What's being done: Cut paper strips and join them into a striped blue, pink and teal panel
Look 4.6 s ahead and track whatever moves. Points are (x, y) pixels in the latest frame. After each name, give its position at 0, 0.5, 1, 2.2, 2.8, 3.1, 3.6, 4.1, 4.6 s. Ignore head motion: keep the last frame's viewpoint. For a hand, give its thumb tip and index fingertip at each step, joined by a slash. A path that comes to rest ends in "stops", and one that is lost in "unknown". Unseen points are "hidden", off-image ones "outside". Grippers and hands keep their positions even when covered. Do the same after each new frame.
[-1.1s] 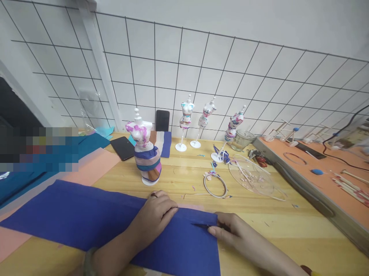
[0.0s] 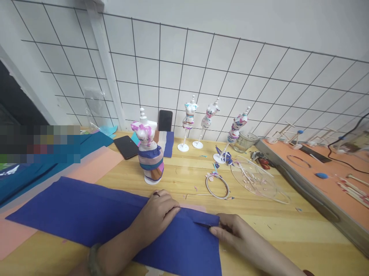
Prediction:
small yellow-handled snips: (214, 225) (213, 225) (231, 221) (203, 224) (201, 222) (202, 222) (203, 223) (204, 225) (205, 226)
left hand: (178, 208)/(180, 212) (174, 203)/(175, 209) (173, 204)/(173, 210) (173, 206)/(173, 210) (172, 205)/(172, 209) (172, 204)/(173, 210) (173, 207)/(172, 211) (173, 219)/(173, 208) (173, 220)/(175, 207)
right hand: (209, 228)/(220, 239) (208, 226)/(220, 239) (229, 219)/(239, 234) (201, 227)/(204, 232) (198, 224)/(201, 233) (198, 225)/(201, 234) (199, 225)/(200, 233) (201, 229)/(200, 234) (201, 229)/(200, 233)

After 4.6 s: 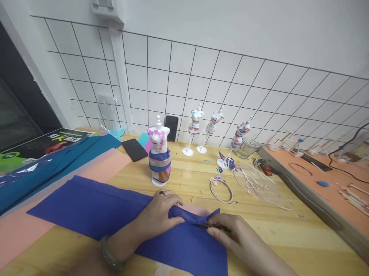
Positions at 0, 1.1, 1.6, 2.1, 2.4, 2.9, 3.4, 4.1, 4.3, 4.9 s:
small yellow-handled snips: (212, 226) (210, 226) (207, 226) (205, 226) (205, 226) (205, 226) (204, 224) (201, 223) (200, 222) (196, 221)
left hand: (181, 221)/(183, 208) (181, 209)/(181, 214) stops
right hand: (209, 229)/(206, 233) (208, 229)/(207, 235) (203, 231)/(202, 233) (200, 230)/(199, 232) (200, 229)/(199, 232) (201, 226)/(200, 231) (201, 225)/(200, 232) (198, 226)/(197, 231) (197, 226)/(197, 230) (193, 224)/(193, 228)

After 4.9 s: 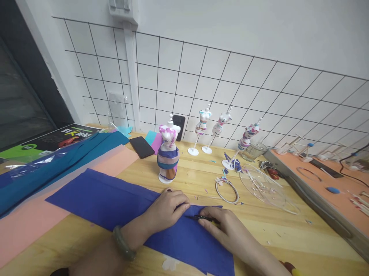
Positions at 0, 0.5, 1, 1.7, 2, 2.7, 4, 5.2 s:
small yellow-handled snips: (203, 218) (203, 218) (203, 218) (203, 217) (201, 216) (194, 216) (193, 214) (184, 212)
left hand: (188, 205)/(189, 210) (188, 205)/(188, 211) (188, 205)/(189, 209) (179, 204)/(178, 205) (179, 203)/(179, 206) (179, 203)/(179, 204) (178, 202)/(177, 203) (173, 200)/(170, 204)
right hand: (200, 221)/(199, 224) (200, 220)/(198, 223) (200, 221)/(199, 224) (201, 220)/(197, 221) (198, 220)/(196, 223) (190, 216)/(190, 222) (190, 216)/(190, 220) (180, 214)/(179, 217)

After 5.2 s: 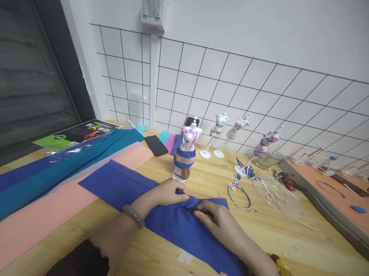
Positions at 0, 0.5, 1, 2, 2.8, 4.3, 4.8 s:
large dark blue paper sheet: (147, 195) (147, 196) (147, 196) (155, 210) (180, 230) (181, 234) (181, 233)
small yellow-handled snips: (199, 211) (200, 211) (200, 210) (241, 242) (267, 236) (224, 227) (222, 224)
left hand: (188, 198)/(184, 201) (188, 198)/(185, 201) (188, 198)/(185, 200) (181, 199)/(175, 195) (196, 215)/(193, 219) (202, 214)/(201, 217) (203, 214)/(200, 218)
right hand: (196, 212)/(194, 215) (197, 212)/(196, 215) (197, 211)/(196, 216) (236, 243)/(237, 250) (262, 239)/(259, 239) (222, 231)/(222, 229) (219, 228)/(220, 229)

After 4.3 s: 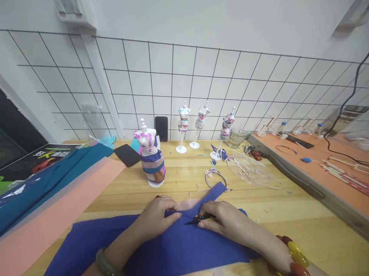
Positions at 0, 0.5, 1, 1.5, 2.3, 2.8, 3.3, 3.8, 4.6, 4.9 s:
small yellow-handled snips: (201, 219) (199, 218) (199, 219) (199, 219) (199, 219) (199, 220) (193, 219) (191, 219) (189, 220) (187, 220)
left hand: (179, 215)/(179, 218) (180, 215)/(178, 219) (180, 214)/(178, 218) (179, 214)/(179, 218) (179, 214)/(179, 217) (179, 214)/(178, 219) (179, 214)/(178, 218) (179, 215)/(178, 219) (170, 216)/(170, 219) (168, 216)/(166, 221)
right hand: (199, 225)/(201, 222) (196, 223)/(199, 223) (197, 222)/(198, 224) (196, 222)/(199, 224) (196, 221)/(198, 225) (196, 222)/(197, 224) (189, 223)/(194, 224) (187, 225)/(191, 224) stops

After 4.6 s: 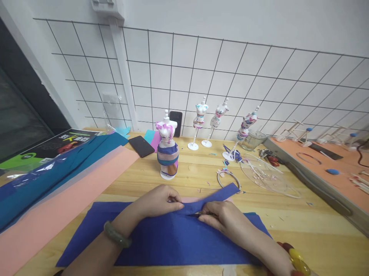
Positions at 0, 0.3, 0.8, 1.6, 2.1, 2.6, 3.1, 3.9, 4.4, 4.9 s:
large dark blue paper sheet: (171, 234) (170, 234) (170, 233) (170, 233) (170, 233) (168, 235) (168, 235) (166, 235) (164, 235) (163, 235)
small yellow-handled snips: (201, 215) (199, 215) (195, 213) (194, 214) (193, 214) (186, 215) (185, 215) (183, 214) (176, 215) (175, 215)
left hand: (183, 207)/(182, 211) (181, 208)/(178, 212) (182, 205)/(179, 208) (181, 207)/(180, 207) (172, 210)/(166, 212) (171, 210)/(168, 212) (171, 210)/(168, 211) (161, 211)/(157, 210) stops
right hand: (199, 218)/(202, 221) (197, 218)/(201, 220) (192, 216)/(194, 218) (192, 216)/(195, 220) (191, 217)/(193, 220) (183, 218)/(187, 219) (181, 217)/(185, 220) (180, 217)/(185, 221) (173, 217)/(178, 221) (172, 217)/(176, 221)

